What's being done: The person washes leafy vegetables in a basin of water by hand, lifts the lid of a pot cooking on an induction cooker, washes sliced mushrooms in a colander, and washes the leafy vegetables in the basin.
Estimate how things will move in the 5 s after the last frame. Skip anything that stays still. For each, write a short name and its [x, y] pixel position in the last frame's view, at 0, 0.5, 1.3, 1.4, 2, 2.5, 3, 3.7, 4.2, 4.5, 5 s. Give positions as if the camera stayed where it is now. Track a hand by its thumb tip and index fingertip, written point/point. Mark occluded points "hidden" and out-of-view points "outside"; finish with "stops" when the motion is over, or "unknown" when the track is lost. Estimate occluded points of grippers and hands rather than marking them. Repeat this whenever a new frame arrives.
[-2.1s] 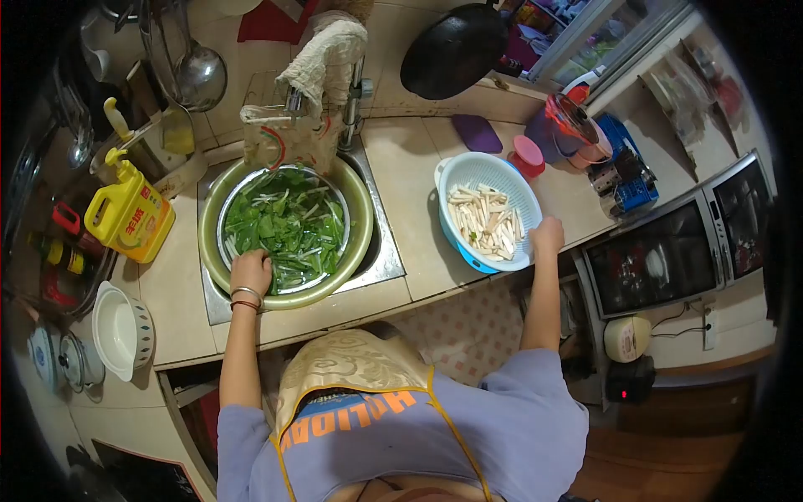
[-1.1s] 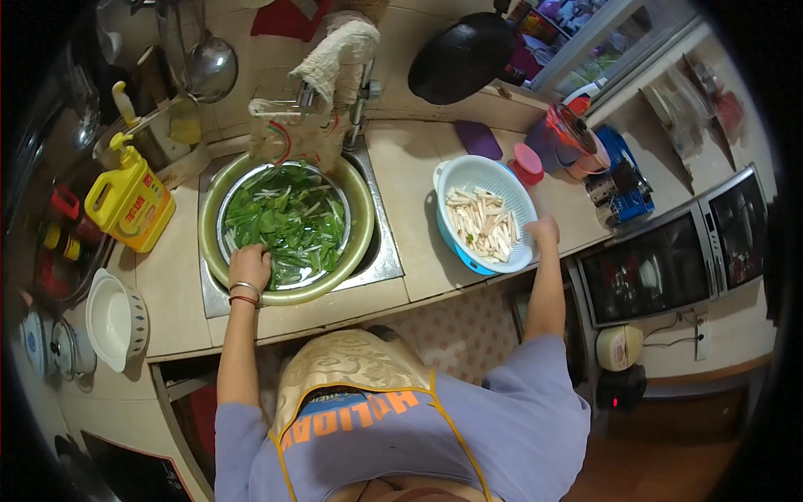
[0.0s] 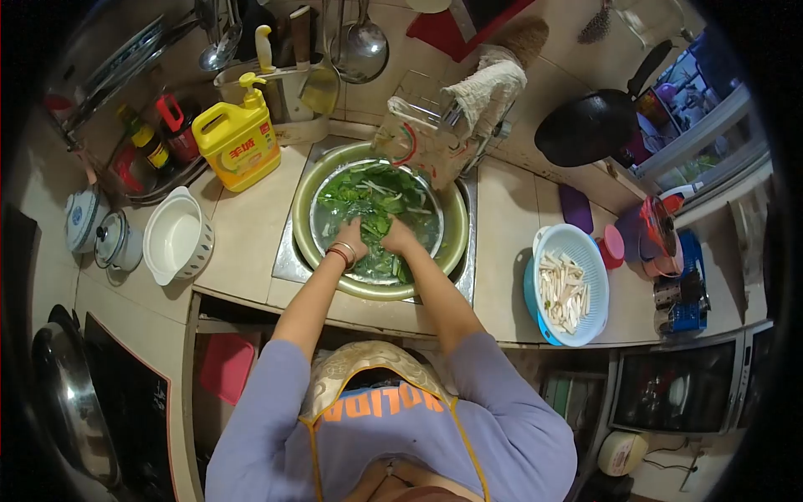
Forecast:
left hand: [366, 248]/[357, 218] [361, 218]/[356, 191] [368, 266]/[368, 216] [362, 264]/[367, 220] [374, 240]/[367, 196] [363, 238]/[353, 200] [365, 246]/[356, 206] [366, 252]/[362, 210] [364, 248]/[362, 212] [364, 245]/[358, 215] [362, 249]/[357, 233]
right hand: [374, 241]/[379, 218] [393, 214]/[397, 192] [393, 257]/[388, 223] [397, 249]/[391, 227] [387, 229]/[387, 213] [393, 218]/[408, 197] [399, 264]/[403, 207] [390, 247]/[393, 222] [363, 190]/[371, 164] [347, 211]/[354, 174] [355, 203]/[361, 189]

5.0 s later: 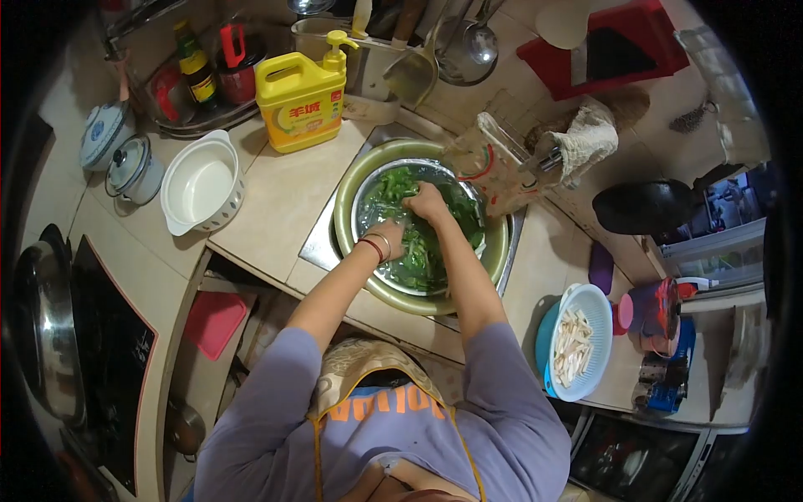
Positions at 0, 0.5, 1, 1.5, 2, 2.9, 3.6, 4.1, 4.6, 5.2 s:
stainless steel colander: [418, 227] [418, 227] [418, 227] [418, 227] [418, 225] [417, 227] [417, 224] [420, 223] [419, 222] [406, 216]
left hand: [398, 251]/[396, 232] [401, 247]/[401, 216] [419, 266]/[426, 214] [409, 255]/[412, 202] [411, 261]/[429, 217] [408, 257]/[423, 217] [415, 262]/[422, 221] [423, 297]/[443, 248] [417, 263]/[429, 243] [364, 193]/[351, 179]
right hand: [404, 202]/[412, 188] [450, 275]/[460, 219] [432, 250]/[442, 215] [448, 236]/[458, 215] [453, 294]/[472, 266] [452, 242]/[459, 221] [470, 279]/[475, 263] [477, 273]/[474, 263] [473, 270]/[478, 260] [462, 256]/[464, 255]

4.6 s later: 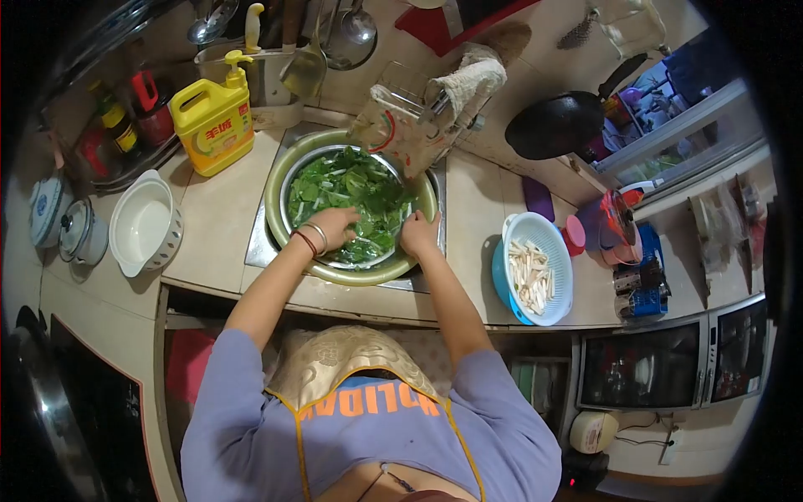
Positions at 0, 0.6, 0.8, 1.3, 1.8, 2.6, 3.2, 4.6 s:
stainless steel colander: [348, 206] [334, 204] [337, 203] [340, 207] [338, 202] [330, 177] [327, 178] [313, 165]
green leafy vegetables: [350, 202] [344, 207] [344, 207] [344, 207] [343, 196] [375, 202] [381, 215] [379, 208]
left hand: [353, 239]/[360, 218] [288, 191]/[274, 183] [288, 191]/[278, 190] [305, 209]/[294, 194] [311, 205]/[306, 182] [310, 168]/[320, 114] [302, 170]/[316, 120] [290, 175]/[296, 122]
right hand: [410, 232]/[412, 222] [396, 223]/[398, 222] [397, 225]/[398, 223] [395, 216]/[400, 206] [335, 227]/[352, 191] [314, 202]/[319, 167] [348, 230]/[350, 214] [303, 203]/[304, 199]

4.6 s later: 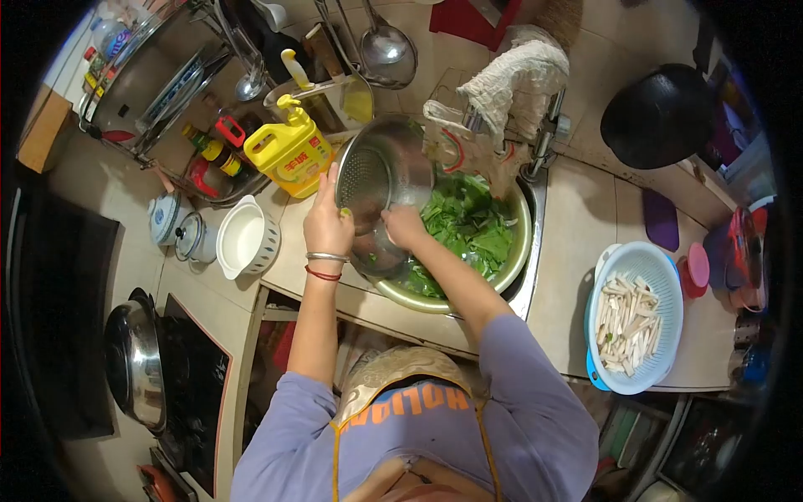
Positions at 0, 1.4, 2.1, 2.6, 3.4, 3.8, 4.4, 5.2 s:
stainless steel colander: [381, 191] [383, 197] [327, 201] [246, 238] [207, 230] [204, 235] [360, 283] [638, 268]
green leafy vegetables: [462, 228] [462, 228] [454, 233] [437, 227] stops
left hand: [340, 211]/[332, 162] [335, 216]/[331, 161] [265, 230]/[260, 200] [214, 293]/[215, 283] [188, 283]/[189, 276] [187, 285]/[185, 272] [276, 280]/[286, 251] [567, 244]/[570, 231]
right hand: [388, 224]/[390, 219] [417, 236]/[411, 218] [458, 231]/[454, 225] [605, 315]/[576, 296] [306, 252]/[320, 247] [252, 235]/[265, 240] [445, 271]/[434, 268] [632, 294]/[617, 283]

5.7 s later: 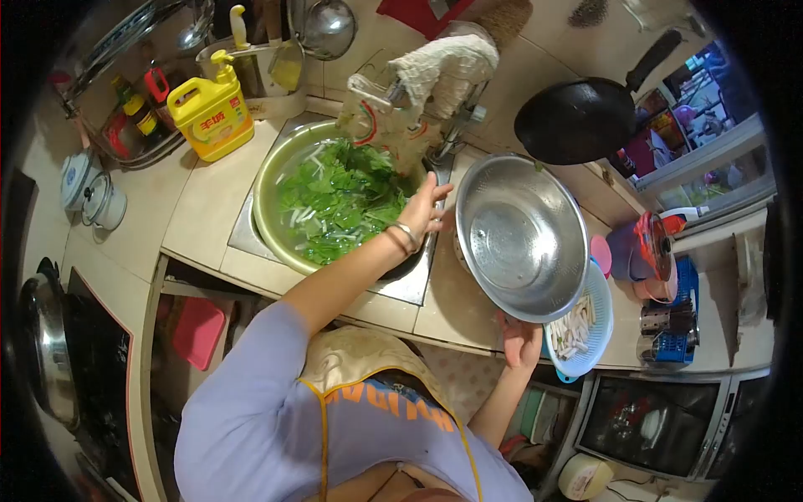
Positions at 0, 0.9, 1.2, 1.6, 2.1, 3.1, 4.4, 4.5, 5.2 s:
left hand: [431, 174]/[448, 189] [358, 231]/[361, 197] [328, 237]/[328, 216] [323, 208]/[327, 187] [328, 236]/[330, 205] [321, 207]/[324, 198] [330, 214]/[329, 189] [324, 205]/[323, 178] [328, 218]/[336, 202]
right hand: [540, 317]/[532, 297] [416, 281]/[417, 276] [346, 219]/[376, 194] [355, 197]/[361, 192] [341, 230]/[358, 200] [529, 175]/[528, 164] [356, 207]/[364, 199] [362, 203]/[375, 196] [353, 219]/[350, 195]

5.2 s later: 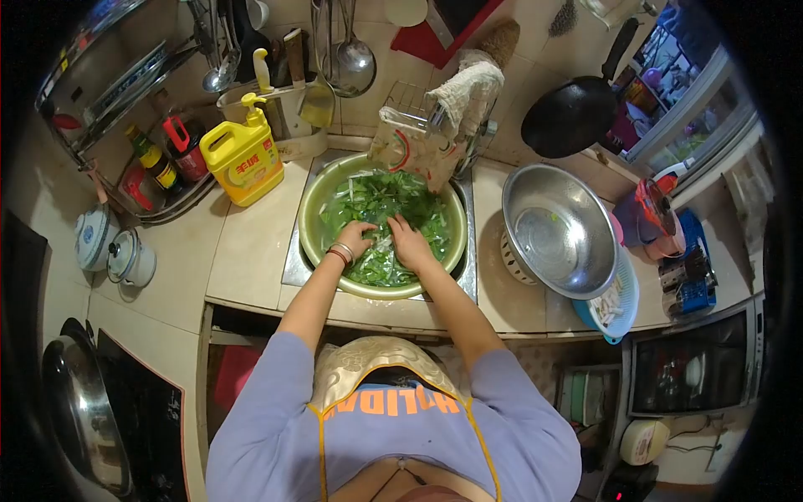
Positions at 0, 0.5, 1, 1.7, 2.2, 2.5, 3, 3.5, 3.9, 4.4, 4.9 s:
left hand: [372, 244]/[376, 228] [376, 241]/[375, 237] [375, 240]/[376, 235] [385, 250]/[380, 231] [390, 272]/[378, 233] [374, 256]/[376, 231] [365, 236]/[350, 204] [391, 263]/[374, 232] [371, 232]/[359, 203] [383, 241]/[355, 217] [387, 254]/[377, 228]
right hand: [398, 240]/[390, 218] [385, 245]/[383, 233] [389, 237]/[390, 232] [550, 205]/[556, 187] [389, 277]/[395, 239] [391, 247]/[392, 230] [408, 238]/[421, 208] [399, 251]/[406, 223] [407, 225]/[423, 201] [394, 248]/[410, 219] [403, 234]/[420, 204]

